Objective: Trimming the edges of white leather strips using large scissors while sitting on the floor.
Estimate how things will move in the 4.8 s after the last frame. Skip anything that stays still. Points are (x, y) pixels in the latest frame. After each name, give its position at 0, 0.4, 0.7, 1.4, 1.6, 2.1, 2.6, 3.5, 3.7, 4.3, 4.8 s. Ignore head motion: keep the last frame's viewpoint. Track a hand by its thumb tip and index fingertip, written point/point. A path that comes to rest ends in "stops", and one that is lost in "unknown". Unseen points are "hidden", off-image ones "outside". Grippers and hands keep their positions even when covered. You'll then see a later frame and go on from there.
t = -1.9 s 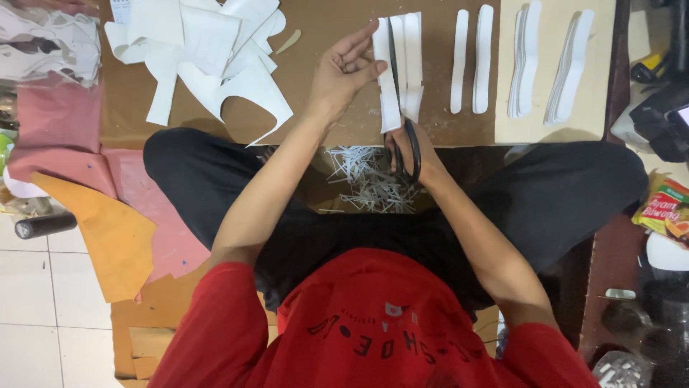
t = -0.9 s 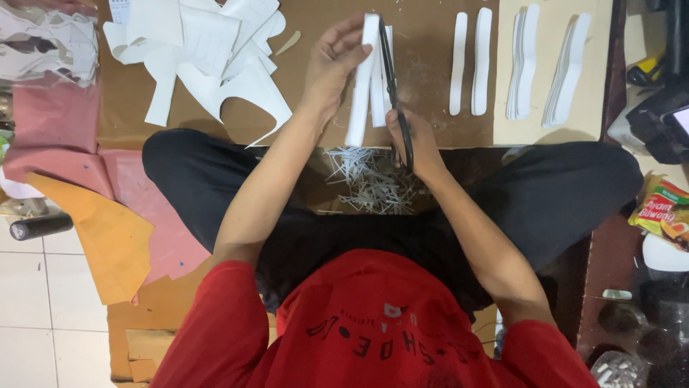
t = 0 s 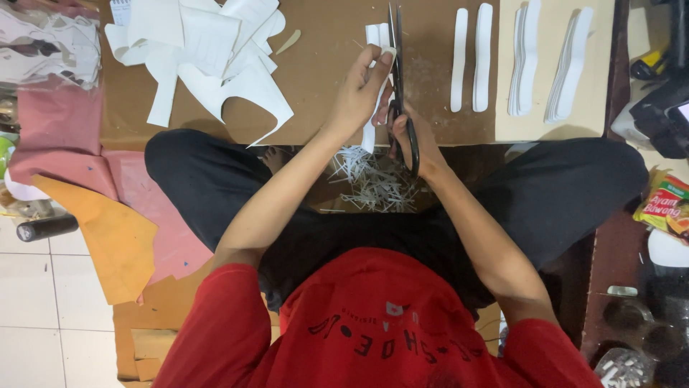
large black scissors: (399, 99) (398, 98) (393, 104) (391, 111) (407, 104) (393, 106) (395, 106) (390, 112) (393, 109) (392, 108) (400, 101)
narrow white leather strip: (375, 102) (354, 88) (346, 68) (333, 61) (345, 43) (352, 16) (366, 23) (362, 26) (372, 32) stops
left hand: (387, 59)/(393, 67) (379, 56)/(382, 68) (375, 73)/(373, 77) (364, 72)/(351, 65) (333, 20)/(325, 17) (381, 60)/(363, 27) (381, 63)/(369, 23) (368, 55)/(355, 9) (377, 66)/(367, 18) (375, 65)/(365, 16) (376, 68)/(363, 12)
right hand: (403, 119)/(379, 121) (406, 121)/(397, 137) (409, 130)/(393, 143) (410, 136)/(399, 154) (434, 115)/(402, 145) (400, 125)/(383, 144) (404, 121)/(389, 139) (393, 126)/(390, 153) (399, 124)/(390, 149) (394, 124)/(393, 151) (402, 114)/(395, 141)

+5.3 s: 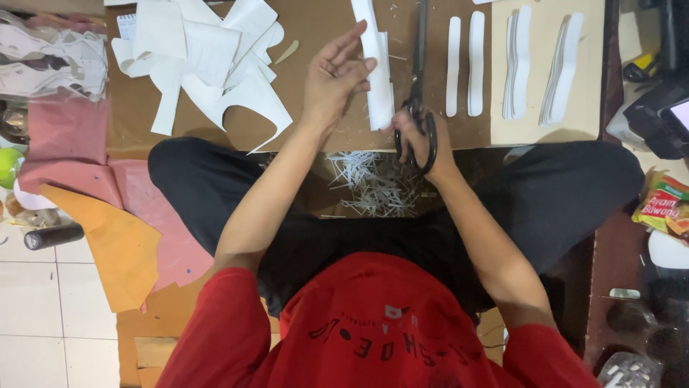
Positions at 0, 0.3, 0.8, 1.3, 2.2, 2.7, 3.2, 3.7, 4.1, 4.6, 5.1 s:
large black scissors: (416, 102) (390, 109) (396, 109) (396, 112) (400, 111) (399, 105) (391, 110) (395, 108) stops
narrow white leather strip: (370, 45) (371, 53) (379, 62) (379, 66) (387, 90) (383, 101) (365, 102) (362, 110) (354, 112) (353, 107) (351, 105)
left hand: (372, 69)/(361, 27) (373, 69)/(362, 30) (382, 75)/(371, 36) (380, 75)/(371, 35) (384, 78)/(375, 38) (385, 88)/(377, 39) (371, 65)/(375, 70) (384, 68)/(385, 78) (383, 70)/(386, 81) (386, 76)/(388, 86) (388, 79)/(390, 88)
right hand: (398, 116)/(394, 124) (389, 124)/(378, 134) (395, 124)/(386, 141) (393, 124)/(390, 142) (398, 124)/(392, 146) (403, 124)/(395, 144) (397, 132)/(389, 148) (396, 130)/(382, 137) (402, 132)/(385, 143) (411, 133)/(387, 144) (417, 132)/(386, 145)

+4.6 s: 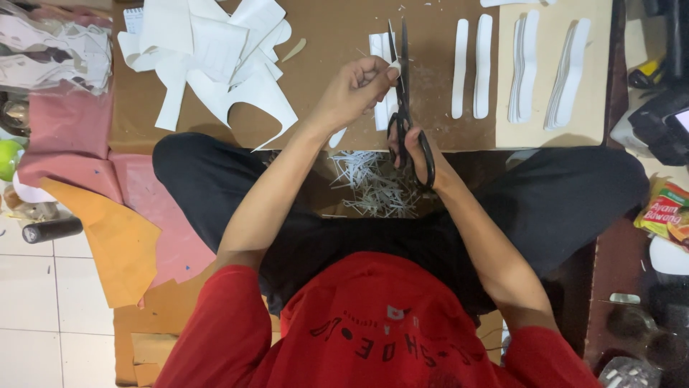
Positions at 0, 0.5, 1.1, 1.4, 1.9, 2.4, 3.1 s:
large black scissors: (404, 108) (406, 109) (402, 115) (397, 119) (418, 114) (478, 95) (563, 100)
narrow white leather strip: (358, 106) (357, 103) (347, 99) (338, 95) (351, 115) (431, 107) (451, 76)
left hand: (393, 75)/(395, 85) (395, 78)/(397, 87) (386, 84)/(381, 93) (378, 89)/(373, 101) (373, 79)/(386, 76) (433, 105)/(431, 101) (453, 73)/(444, 69)
right hand: (417, 133)/(391, 143) (423, 132)/(391, 144) (421, 136)/(401, 157) (421, 143)/(402, 163) (413, 140)/(406, 143) (431, 114)/(455, 114) (531, 96)/(535, 109)

